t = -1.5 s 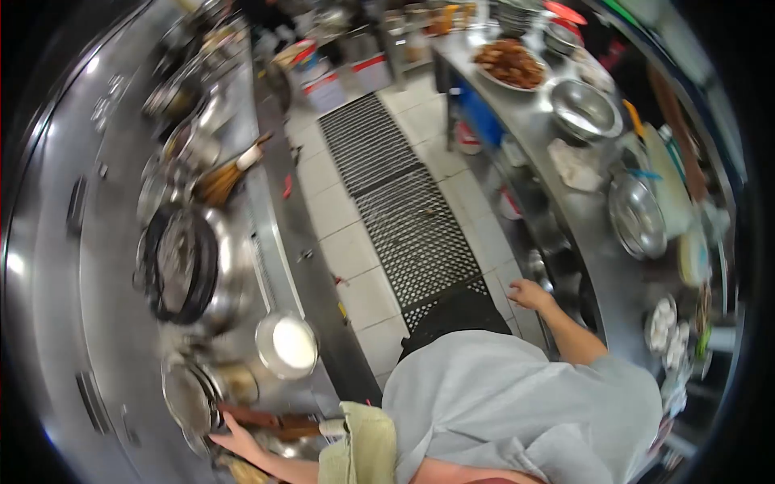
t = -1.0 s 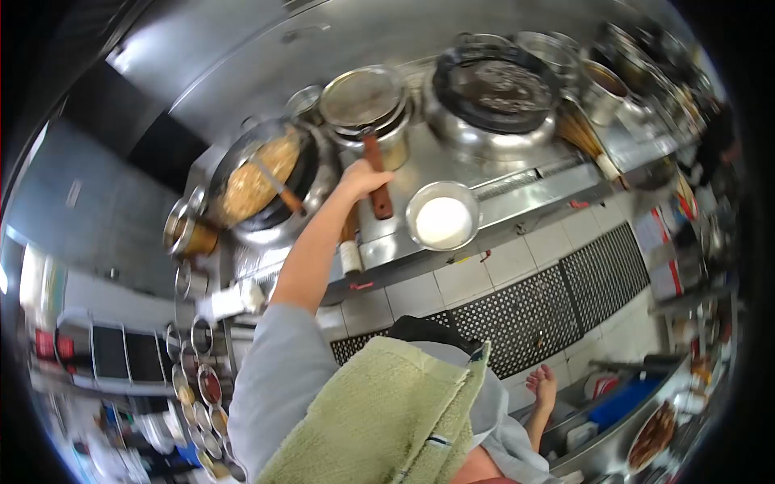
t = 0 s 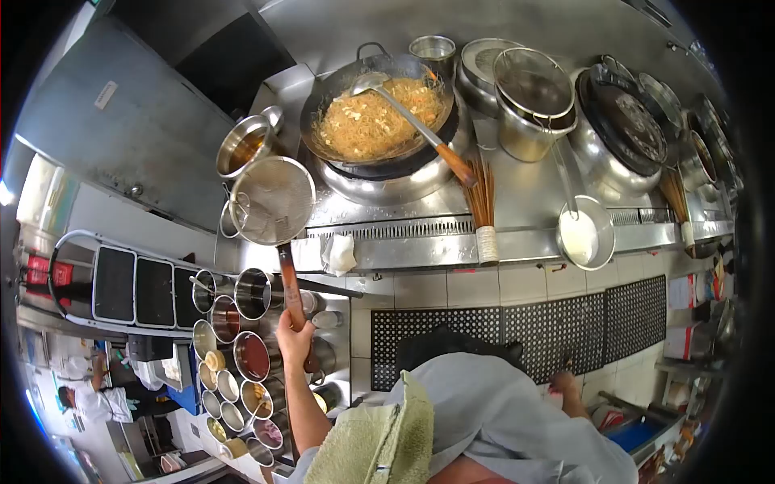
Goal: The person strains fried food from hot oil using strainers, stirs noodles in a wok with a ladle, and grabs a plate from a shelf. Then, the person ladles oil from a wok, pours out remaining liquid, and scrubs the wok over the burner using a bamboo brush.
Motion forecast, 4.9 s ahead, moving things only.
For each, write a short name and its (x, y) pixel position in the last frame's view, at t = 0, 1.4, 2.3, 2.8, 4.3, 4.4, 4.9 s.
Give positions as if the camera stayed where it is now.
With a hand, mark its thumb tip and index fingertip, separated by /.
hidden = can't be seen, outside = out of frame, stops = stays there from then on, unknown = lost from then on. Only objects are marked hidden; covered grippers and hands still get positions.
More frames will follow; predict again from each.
mesh strainer with wooden handle: (279, 227) (316, 221) stops
white cloth: (340, 253) (514, 320) (588, 351) (585, 242) (608, 252) (600, 274) (629, 264)
long steel ladle: hidden (689, 204) (711, 186) (684, 148) (628, 108) (648, 112) (682, 151)
left hand: (308, 322)/(300, 312) (496, 307)/(511, 296) (582, 341)/(583, 338) (584, 233)/(567, 217) (610, 238)/(582, 227) (602, 265)/(577, 245) (623, 268)/(617, 239)
right hand: (551, 388)/(554, 386) (678, 294)/(679, 291) (705, 235)/(705, 228) (691, 172)/(688, 169) (658, 152)/(647, 136) (671, 152)/(660, 133) (695, 157)/(690, 161)

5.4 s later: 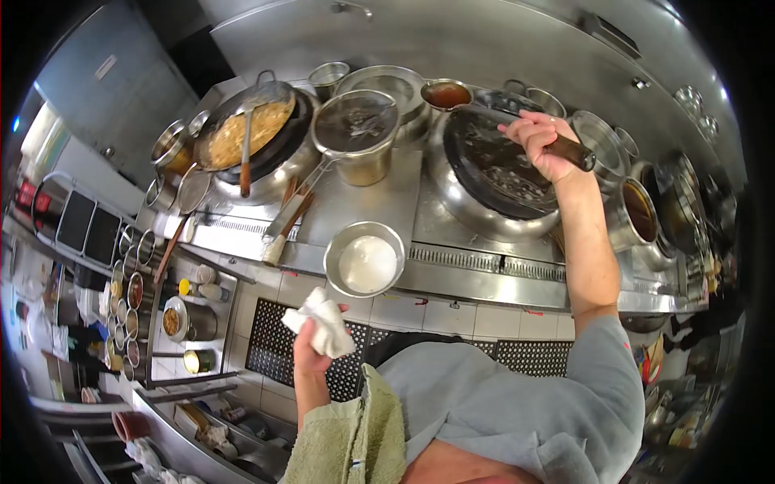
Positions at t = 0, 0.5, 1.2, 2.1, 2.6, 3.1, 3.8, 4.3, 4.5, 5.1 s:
white cloth: (321, 323) (350, 319) (405, 301) (382, 317) (414, 308) (387, 318) (389, 323) (424, 316) (407, 321) (367, 326)
long steel ladle: (499, 117) (409, 131) (542, 178) (419, 130) (546, 179) (504, 120) (458, 128) (551, 190) (544, 171) (422, 124)
left hand: (303, 319)/(322, 295) (340, 316)/(357, 293) (404, 304)/(415, 281) (382, 312)/(390, 301) (416, 302)/(418, 294) (392, 311)/(396, 303) (393, 318)/(400, 310) (425, 313)/(427, 306) (410, 317)/(411, 307) (371, 323)/(374, 309)
right hand: (526, 113)/(513, 122) (425, 164)/(425, 158) (564, 186)/(551, 190) (437, 166)/(437, 159) (556, 205)/(554, 203) (542, 125)/(514, 132) (477, 177)/(476, 153) (567, 207)/(563, 209) (571, 175)/(552, 177) (436, 133)/(438, 135)

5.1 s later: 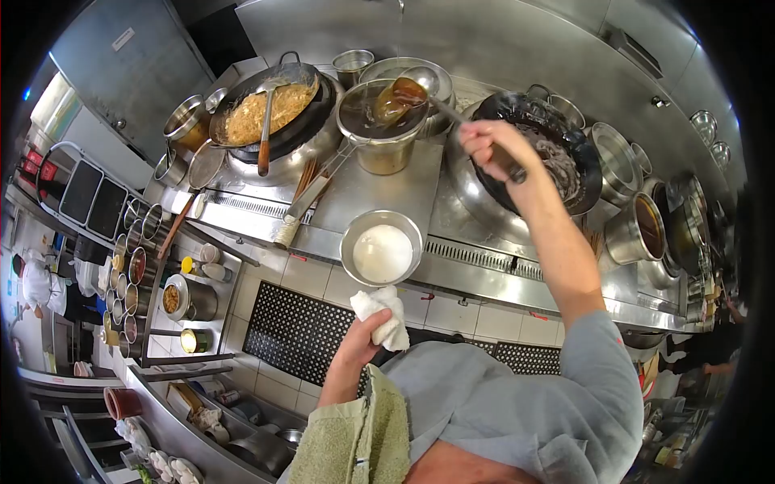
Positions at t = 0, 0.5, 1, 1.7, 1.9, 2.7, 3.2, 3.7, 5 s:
white cloth: (383, 316) (420, 314) (431, 309) (381, 311) (395, 306) (407, 280) (375, 276) (411, 303) (378, 307)
long steel ladle: (455, 117) (575, 179) (581, 186) (469, 109) (448, 119) (572, 178) (495, 109) (471, 119) (486, 115)
steel bowl with white contents: (381, 248) (381, 248) (381, 248) (381, 248) (381, 248) (376, 242) (356, 234) stops
left hand: (388, 313)/(390, 299) (418, 306)/(436, 300) (430, 305)/(439, 294) (378, 304)/(393, 294) (389, 294)/(407, 285) (415, 290)/(396, 277) (380, 287)/(360, 266) (388, 284)/(411, 275) (357, 295)/(387, 285)
right hand: (473, 126)/(474, 129) (577, 216)/(579, 196) (597, 195)/(590, 198) (491, 109)/(483, 114) (467, 161)/(468, 151) (594, 191)/(574, 190) (529, 108)/(502, 115) (494, 173)/(493, 147) (520, 118)/(498, 124)

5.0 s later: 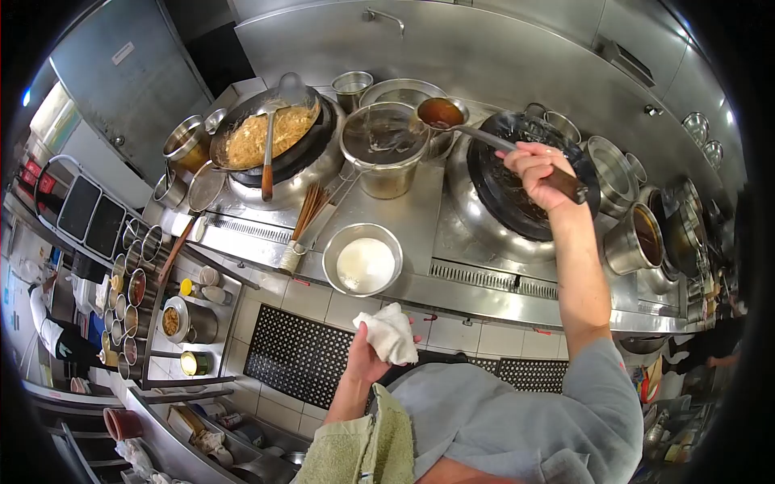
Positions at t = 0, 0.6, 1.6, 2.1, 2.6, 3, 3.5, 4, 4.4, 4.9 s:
white cloth: (390, 333) (410, 323) (399, 344) (409, 338) (450, 323) (435, 328) (406, 325) (516, 245) (543, 232) (530, 232)
long steel ladle: (494, 142) (554, 178) (523, 144) (478, 144) (577, 217) (579, 191) (481, 138) (546, 184) (589, 237) (595, 234)
left hand: (370, 322)/(398, 311) (398, 310)/(421, 309) (399, 341)/(406, 321) (413, 332)/(420, 322) (448, 315)/(458, 307) (430, 324)/(444, 307) (406, 315)/(420, 311) (514, 221)/(526, 238) (546, 213)/(549, 227) (534, 227)/(533, 227)
right hand: (527, 144)/(505, 150) (558, 226)/(563, 201) (555, 145)/(528, 152) (502, 199)/(498, 175) (587, 241)/(582, 242) (603, 199)/(582, 198) (503, 139)/(491, 144) (550, 233)/(557, 198) (582, 296)/(593, 275) (591, 294)/(600, 272)

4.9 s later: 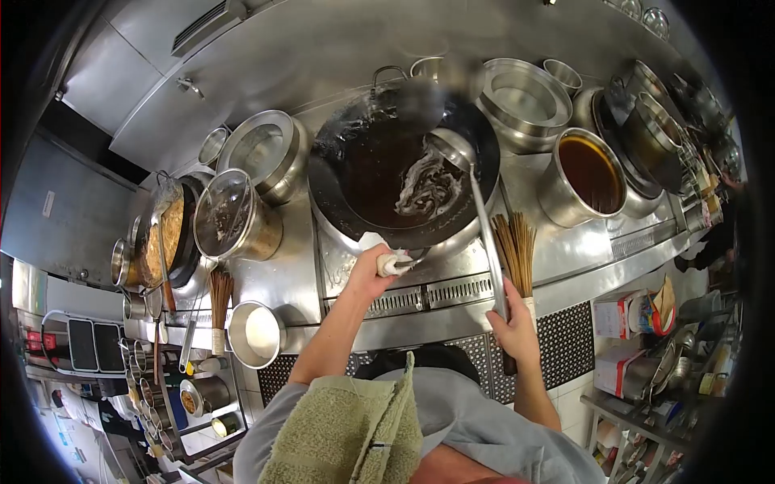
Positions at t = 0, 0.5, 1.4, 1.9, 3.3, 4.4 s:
white cloth: (387, 258) (341, 268) (236, 270) (232, 269) (229, 271) (239, 258)
long steel ladle: (483, 226) (465, 246) (279, 259) (256, 253) (194, 245) (205, 225)
black two-handled wok: (403, 163) (393, 165) (298, 156) (290, 154) (278, 140) (258, 123)
left hand: (389, 251)/(392, 249) (343, 260)/(348, 259) (232, 259)/(240, 255) (228, 259)/(233, 254) (225, 260)/(232, 257) (238, 253)/(254, 248)
right hand: (492, 314)/(504, 278) (453, 348)/(477, 301) (283, 357)/(314, 312) (264, 351)/(291, 305) (216, 352)/(238, 303) (235, 333)/(247, 272)

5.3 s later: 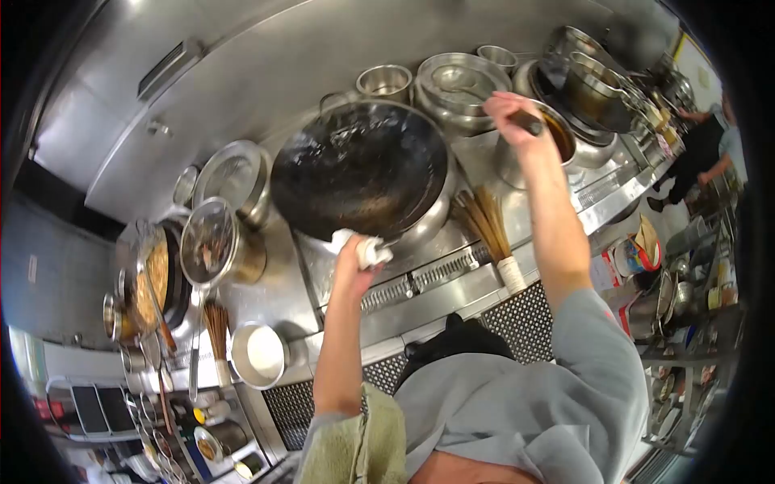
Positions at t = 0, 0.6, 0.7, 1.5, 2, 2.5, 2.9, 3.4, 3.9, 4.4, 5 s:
white cloth: (363, 249) (375, 350) (374, 367) (373, 369) (404, 391) (420, 396) (380, 400) (357, 423) (342, 331) (396, 246) (389, 245)
long steel ladle: (495, 104) (485, 103) (482, 103) (492, 148) (493, 103) (474, 160) (347, 282) (337, 354) (320, 310) stops
bamboo wok brush: (492, 235) (492, 235) (492, 235) (492, 235) (492, 235) (492, 235) (492, 235) (494, 228) (397, 176) (392, 145) (351, 173)
left hand: (360, 232)/(367, 236) (382, 347)/(375, 335) (379, 363)/(372, 351) (364, 361)/(375, 346) (383, 391)/(397, 364) (407, 394)/(438, 356) (395, 405)/(394, 380) (355, 425)/(357, 410) (361, 336)/(332, 315) (401, 252)/(387, 239) (398, 245)/(385, 237)
right hand: (508, 96)/(496, 94) (487, 131)/(490, 131) (486, 113)/(484, 113) (523, 164)/(513, 164) (506, 94)/(497, 93) (489, 175)/(489, 177) (370, 358)/(363, 312) (509, 287)/(512, 264) (458, 191)/(433, 161) (413, 151)/(402, 144) (377, 187)/(359, 168)

